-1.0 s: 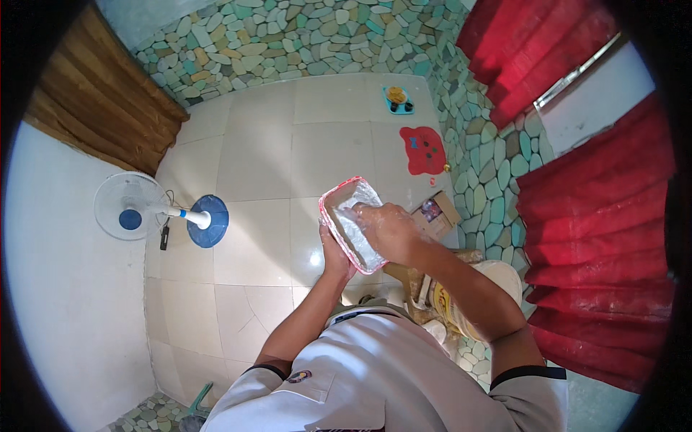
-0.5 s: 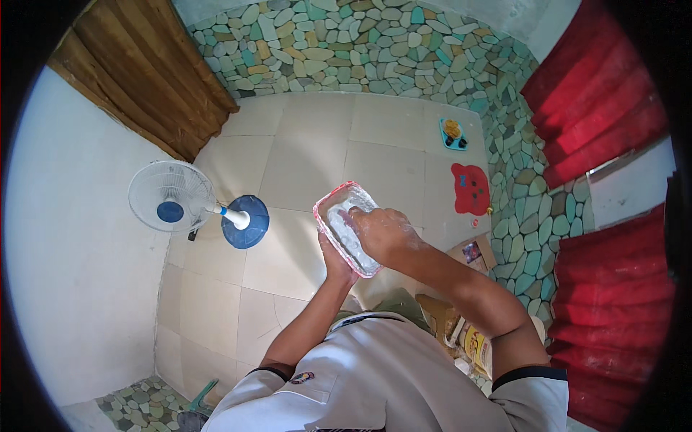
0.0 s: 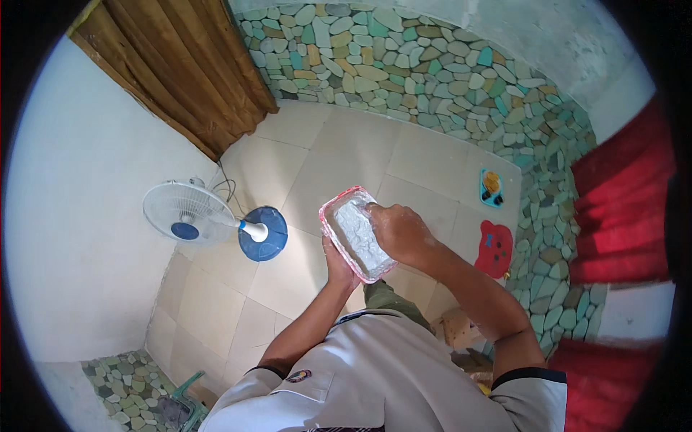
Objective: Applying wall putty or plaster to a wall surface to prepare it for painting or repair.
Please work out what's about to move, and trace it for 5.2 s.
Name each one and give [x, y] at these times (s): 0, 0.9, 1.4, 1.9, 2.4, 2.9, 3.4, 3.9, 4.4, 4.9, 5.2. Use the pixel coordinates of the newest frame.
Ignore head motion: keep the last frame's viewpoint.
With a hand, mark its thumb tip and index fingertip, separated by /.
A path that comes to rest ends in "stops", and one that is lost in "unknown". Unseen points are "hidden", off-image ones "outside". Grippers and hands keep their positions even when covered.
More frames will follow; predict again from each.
red rectangular putty tub: [358, 233] [301, 86] [298, 47] [311, 21] [320, 11] [315, 9] [319, 18] [315, 9] stops
small putty knife: [367, 213] [301, 66] [302, 29] [312, 8] [323, 1] outside outside outside outside outside [306, 3]
left hand: [327, 225]/[351, 211] [278, 87]/[295, 78] [283, 46]/[296, 41] [299, 21]/[312, 17] [307, 8]/[321, 7] [306, 6]/[321, 4] [309, 13]/[324, 13] [309, 5]/[324, 3] stops
right hand: [379, 224]/[374, 216] [308, 67]/[303, 65] [307, 29]/[306, 29] [316, 11]/[316, 11] [324, 2]/[325, 2] outside [320, 1]/[324, 0] outside [308, 1]/[312, 0] [316, 3]/[319, 2] [307, 5]/[308, 4]

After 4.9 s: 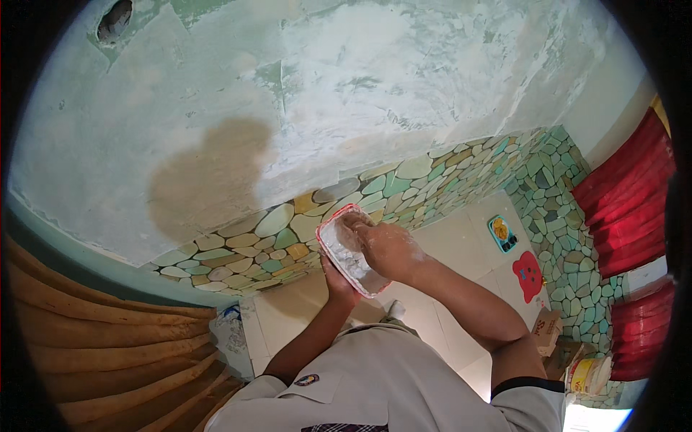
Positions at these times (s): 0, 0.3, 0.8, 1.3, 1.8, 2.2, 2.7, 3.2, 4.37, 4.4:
red rectangular putty tub: [354, 251] [350, 250] [345, 254] [337, 251] stops
small putty knife: [351, 227] [345, 253] [347, 234] [339, 254] [343, 228] [340, 257] [339, 243] [330, 257] [346, 229] [341, 234]
left hand: [323, 245]/[345, 226] [321, 243]/[346, 225] [314, 245]/[339, 225] [307, 248]/[330, 228] unknown
right hand: [368, 244]/[361, 232] [359, 263]/[350, 255] [364, 255]/[363, 245] [353, 264]/[343, 251] [361, 249]/[357, 237] [348, 263]/[341, 251] [350, 261]/[341, 249] [335, 265]/[321, 248] [353, 240]/[345, 217] [352, 242]/[345, 218]

